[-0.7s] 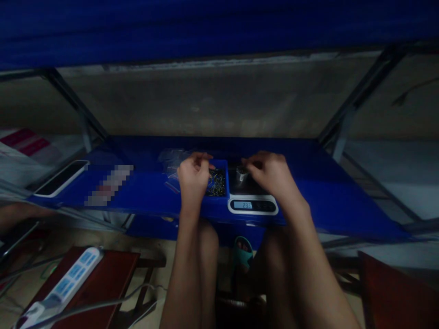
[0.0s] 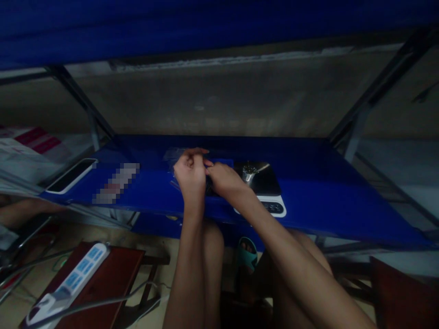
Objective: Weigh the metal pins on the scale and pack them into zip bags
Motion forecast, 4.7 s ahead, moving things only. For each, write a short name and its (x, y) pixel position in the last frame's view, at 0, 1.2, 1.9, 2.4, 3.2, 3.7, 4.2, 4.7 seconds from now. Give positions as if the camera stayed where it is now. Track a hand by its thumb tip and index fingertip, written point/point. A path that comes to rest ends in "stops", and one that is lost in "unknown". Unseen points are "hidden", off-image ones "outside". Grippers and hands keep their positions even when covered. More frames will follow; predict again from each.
small bunch of metal pins: hidden (225, 160) (227, 155) (226, 160) (225, 153) (230, 156) (233, 156) (252, 161)
left hand: (198, 152)/(205, 152) (223, 155)/(229, 152) (228, 161)/(230, 154) (205, 155)/(199, 142) (225, 152)/(225, 147) (233, 154)/(231, 151) (234, 152)/(232, 150) (216, 156)/(217, 154)
right hand: (213, 176)/(207, 176) (224, 157)/(223, 152) (228, 152)/(229, 148) (225, 159)/(226, 157) (225, 146)/(226, 148) (227, 154)/(233, 153) (233, 154)/(235, 151) (259, 156)/(255, 155)

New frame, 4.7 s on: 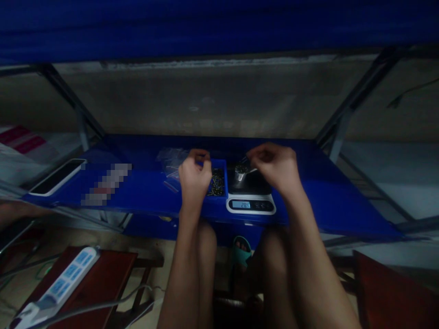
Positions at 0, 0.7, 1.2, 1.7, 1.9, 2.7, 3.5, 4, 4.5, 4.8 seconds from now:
left hand: (210, 156)/(210, 154) (200, 154)/(205, 155) (188, 153)/(194, 153) (191, 154)/(198, 153) stops
right hand: (250, 157)/(247, 156) (245, 163)/(242, 166) (216, 162)/(212, 163) (236, 170)/(238, 164) (241, 167)/(239, 164) (240, 167)/(239, 165) (250, 162)/(245, 160) (213, 167)/(207, 165) (257, 155)/(254, 152) (242, 164)/(249, 159)

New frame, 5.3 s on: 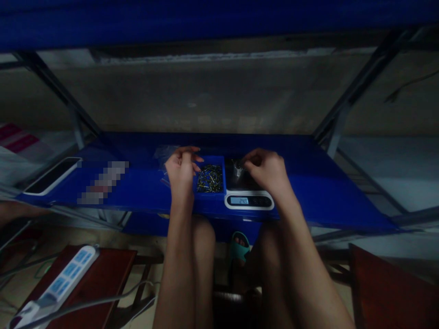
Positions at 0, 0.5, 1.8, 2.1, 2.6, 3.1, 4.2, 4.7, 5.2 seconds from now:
right hand: (248, 162)/(243, 161) (242, 153)/(239, 153) (248, 154)/(242, 151) (217, 162)/(212, 153) (253, 152)/(249, 150) (249, 155)/(240, 155) (236, 167)/(242, 158) (234, 168)/(237, 159) (236, 166)/(238, 158)

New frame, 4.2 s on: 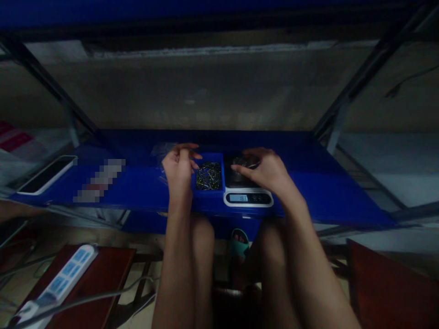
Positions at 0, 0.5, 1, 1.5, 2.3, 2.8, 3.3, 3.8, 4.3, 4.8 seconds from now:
blue plastic tray of pins: (209, 174) (209, 174) (209, 174) (209, 174) (209, 174) (209, 174) (209, 174) (209, 174) (210, 174) (220, 174)
digital scale: (247, 184) (247, 184) (247, 184) (247, 184) (247, 184) (247, 184) (247, 184) (248, 182) (249, 182) (258, 180)
left hand: (189, 148)/(196, 146) (190, 146)/(197, 147) (189, 146)/(196, 146) (190, 146)/(196, 146) (187, 146)/(184, 144) (192, 145)/(189, 144) (181, 143)/(175, 148) (198, 164)/(194, 169) (197, 165)/(193, 168) (206, 163)/(205, 172)
right hand: (235, 164)/(241, 155) (233, 165)/(236, 156) (235, 163)/(237, 155) (240, 164)/(242, 155) (321, 139)/(309, 132) (329, 143)/(313, 134) (284, 155)/(282, 156) (272, 159)/(270, 165) (270, 163)/(270, 167) (276, 157)/(274, 158)

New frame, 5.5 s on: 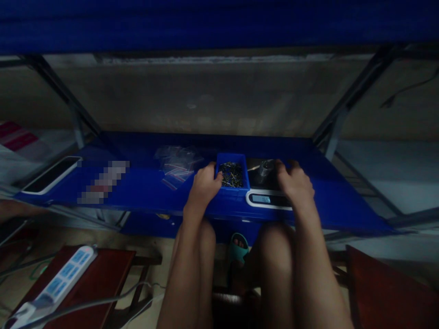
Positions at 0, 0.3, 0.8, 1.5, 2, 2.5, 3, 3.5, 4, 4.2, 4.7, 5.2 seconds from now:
digital scale: (269, 186) (264, 185) (256, 184) stops
clear zip bag: hidden hidden (176, 169) (178, 164) (219, 147) (242, 152) (225, 150) (223, 154) (221, 158) (222, 159) (227, 162) (226, 161)
left hand: (220, 172)/(220, 167) (214, 172)/(214, 167) (182, 170)/(170, 160) (176, 163)/(176, 161) (206, 142)/(204, 143) (233, 158)/(231, 161) (234, 151)/(218, 158) (234, 149)/(221, 158) (233, 155)/(220, 160) (233, 156)/(220, 161) (235, 161)/(224, 166) (228, 165)/(223, 171)
right hand: (279, 161)/(288, 161) (274, 161)/(281, 161) (265, 164)/(267, 165) (268, 164)/(268, 163) (245, 154)/(243, 144) (252, 150)/(253, 145) (243, 155)/(242, 148) (232, 158)/(230, 166) (233, 159)/(237, 154) (229, 162)/(229, 168) (233, 162)/(232, 171) (235, 163)/(234, 171)

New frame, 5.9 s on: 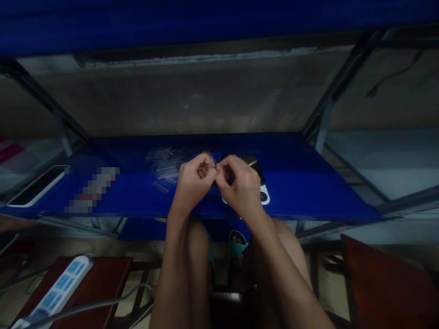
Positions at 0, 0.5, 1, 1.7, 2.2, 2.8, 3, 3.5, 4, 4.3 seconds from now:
small metal measuring cup: (240, 166) (240, 166) (240, 166) (240, 166) (240, 166) (240, 166) (239, 165) (239, 164) (231, 160) (231, 161)
clear zip bag: (214, 163) (217, 163) (222, 157) (219, 169) (217, 169) (206, 165) (205, 167) (205, 167) (208, 166) (211, 168)
left hand: (214, 166)/(209, 174) (214, 171)/(210, 179) (227, 176)/(223, 140) (233, 184)/(228, 156) (239, 183)/(229, 157) (223, 169)/(212, 153) (221, 169)/(209, 155) (220, 170)/(209, 155) (226, 170)/(216, 154) (229, 173)/(220, 158)
right hand: (219, 167)/(221, 175) (223, 163)/(223, 155) (226, 159)/(227, 162) (224, 162)/(230, 157) (226, 162)/(230, 151) (248, 160)/(252, 157) (235, 167)/(245, 157) (233, 165)/(240, 159) (227, 164)/(224, 150) (227, 162)/(225, 145)

